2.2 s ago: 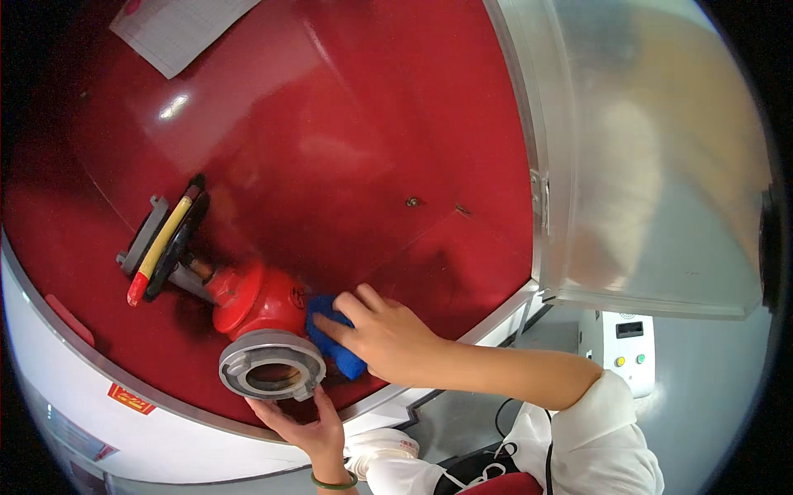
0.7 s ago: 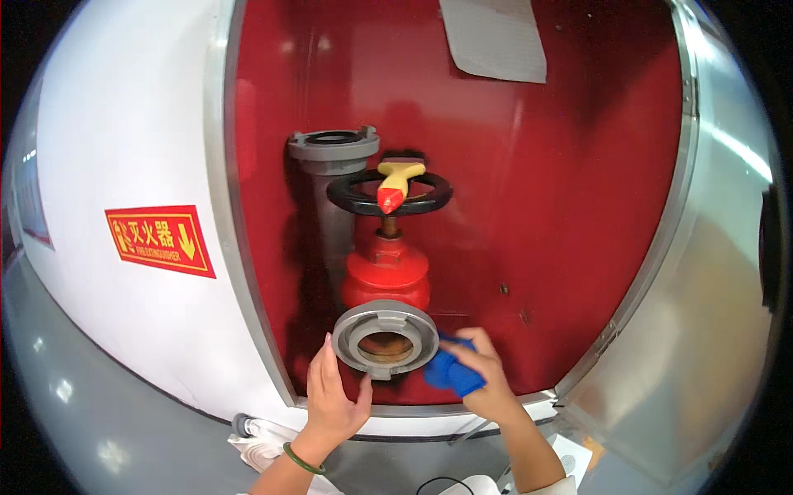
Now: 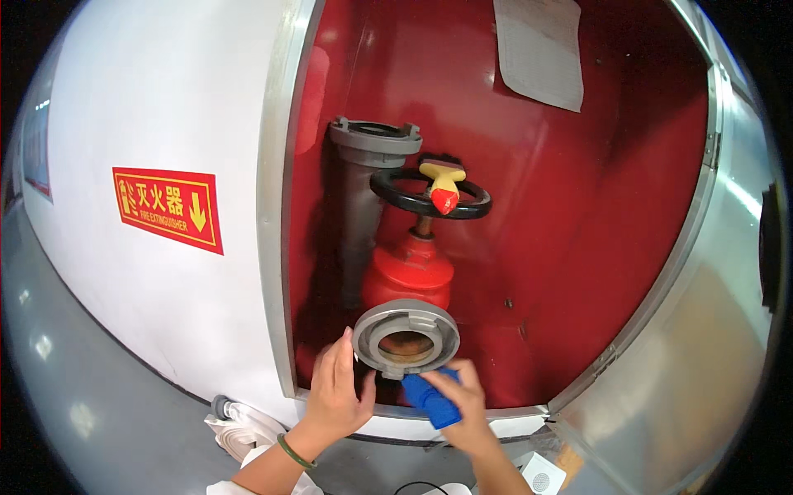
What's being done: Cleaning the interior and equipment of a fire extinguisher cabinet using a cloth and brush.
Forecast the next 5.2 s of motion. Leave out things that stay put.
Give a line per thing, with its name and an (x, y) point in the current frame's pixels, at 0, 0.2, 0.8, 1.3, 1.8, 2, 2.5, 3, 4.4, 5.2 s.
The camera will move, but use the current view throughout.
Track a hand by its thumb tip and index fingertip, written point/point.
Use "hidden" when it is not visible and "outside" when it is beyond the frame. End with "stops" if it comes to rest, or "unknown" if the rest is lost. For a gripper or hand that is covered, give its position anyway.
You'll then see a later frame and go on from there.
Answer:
blue cleaning cloth: (432, 396) (515, 323) (419, 404) (429, 428) (396, 450) (332, 401) (365, 312) (337, 277) (341, 360) (383, 316)
left hand: (367, 374)/(345, 332) (368, 375)/(347, 333) (368, 373)/(348, 332) (408, 458)/(384, 409) (397, 476)/(367, 454) (362, 431)/(321, 429) (342, 348)/(371, 307) (346, 289)/(322, 254) (344, 378)/(336, 344) (373, 329)/(368, 286)
right hand: (433, 397)/(426, 368) (501, 340)/(511, 299) (430, 404)/(426, 376) (436, 443)/(443, 411) (402, 449)/(395, 420) (453, 413)/(461, 391) (502, 367)/(511, 351) (488, 375)/(495, 359) (485, 378)/(490, 362) (471, 387)/(477, 373)

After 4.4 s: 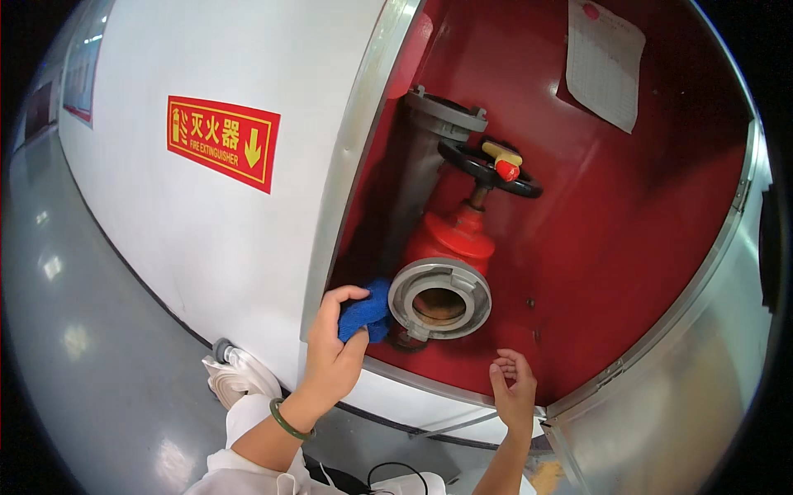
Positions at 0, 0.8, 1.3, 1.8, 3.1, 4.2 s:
blue cleaning cloth: (367, 313) (424, 272) (345, 329) (380, 269) (366, 345) (396, 431)
left hand: (365, 333)/(367, 296) (413, 281)/(417, 240) (327, 318)/(316, 287) (368, 265)/(367, 232) (355, 342)/(352, 306) (374, 460)/(382, 392)
right hand: (494, 368)/(501, 354) (479, 373)/(487, 362) (473, 371)/(484, 361) (474, 374)/(482, 365) (472, 372)/(481, 364) (421, 434)/(417, 425)

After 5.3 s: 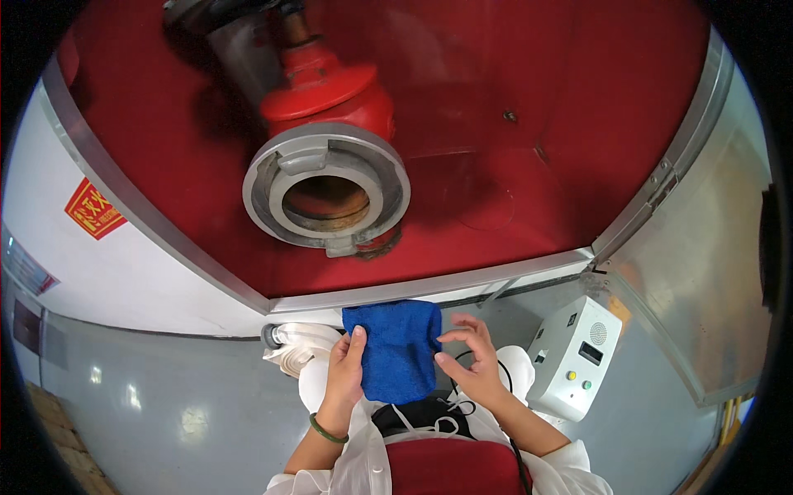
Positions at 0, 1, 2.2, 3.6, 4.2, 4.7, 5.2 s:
blue cleaning cloth: (394, 349) (416, 343) (412, 367) (326, 137) (474, 193) (387, 109) (360, 67)
left hand: (358, 327)/(373, 329) (399, 371)/(392, 331) (393, 353)/(388, 335) (341, 306)/(339, 292) (332, 306)/(330, 295) (335, 305)/(331, 295) (342, 304)/(339, 290)
right hand: (442, 355)/(442, 339) (445, 360)/(442, 338) (427, 380)/(428, 357) (314, 169)/(294, 126) (455, 200)/(462, 156) (412, 138)/(383, 101) (388, 81)/(347, 66)

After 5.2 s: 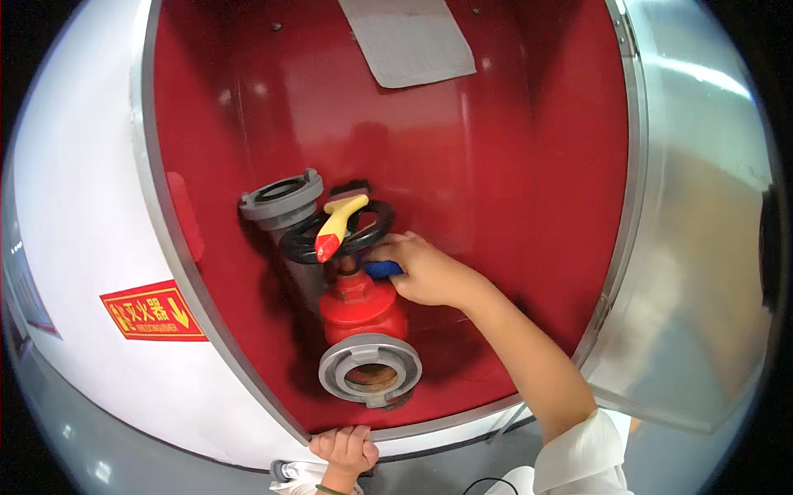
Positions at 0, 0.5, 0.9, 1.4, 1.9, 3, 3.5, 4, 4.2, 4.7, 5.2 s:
blue cleaning cloth: (383, 269) (400, 272) (407, 281) (407, 279) (410, 284) (425, 294) (314, 312) (357, 306) (401, 294) (412, 293) (408, 315)
right hand: (402, 280)/(373, 266) (423, 278)/(385, 266) (436, 290)/(391, 277) (435, 295)/(392, 280) (437, 296)/(389, 282) (459, 304)/(407, 298) (355, 320)/(332, 315) (400, 333)/(356, 328) (435, 321)/(388, 307) (431, 323)/(401, 281) (418, 347)/(399, 319)

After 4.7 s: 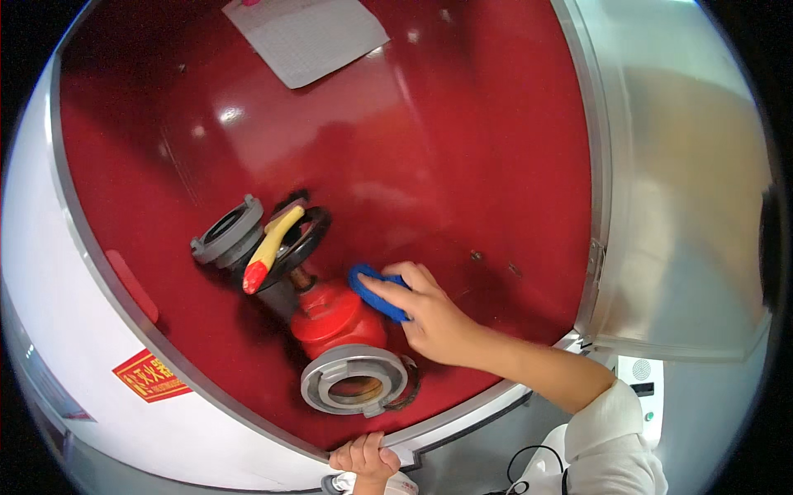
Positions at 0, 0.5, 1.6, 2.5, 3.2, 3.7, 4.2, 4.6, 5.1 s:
blue cleaning cloth: (378, 292) (376, 317) (372, 309) (371, 299) (379, 325) (387, 321) (395, 344) (363, 297) (370, 305)
left hand: (384, 447)/(378, 436) (376, 452)/(368, 442) (368, 464)/(356, 458) (364, 460)/(358, 453) (367, 458)/(357, 454) (364, 457)/(357, 447) stops
right hand: (408, 317)/(361, 284) (397, 347)/(366, 325) (392, 330)/(365, 300) (396, 323)/(363, 293) (409, 343)/(377, 325) (413, 342)/(389, 326) (420, 352)/(402, 344) (388, 340)/(367, 323) (391, 343)/(370, 330)

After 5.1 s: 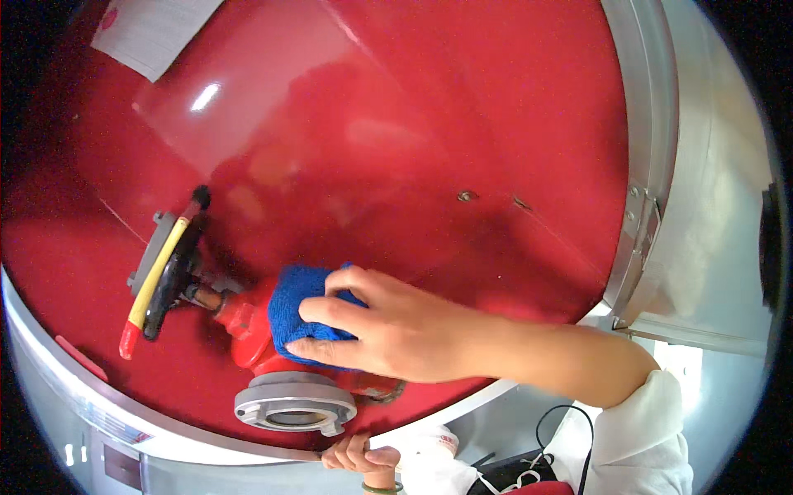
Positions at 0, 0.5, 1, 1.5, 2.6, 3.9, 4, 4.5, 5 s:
blue cleaning cloth: (310, 314) (347, 323) (352, 290) (353, 318) (360, 345) (370, 371) (354, 375) (351, 352) (368, 368)
right hand: (345, 359)/(315, 347) (380, 372)/(383, 362) (378, 352)/(386, 341) (384, 337)/(355, 324) (380, 358)/(359, 347) (395, 383)/(372, 372) (389, 383)/(367, 370) (376, 388)/(362, 375) (385, 377)/(374, 366)

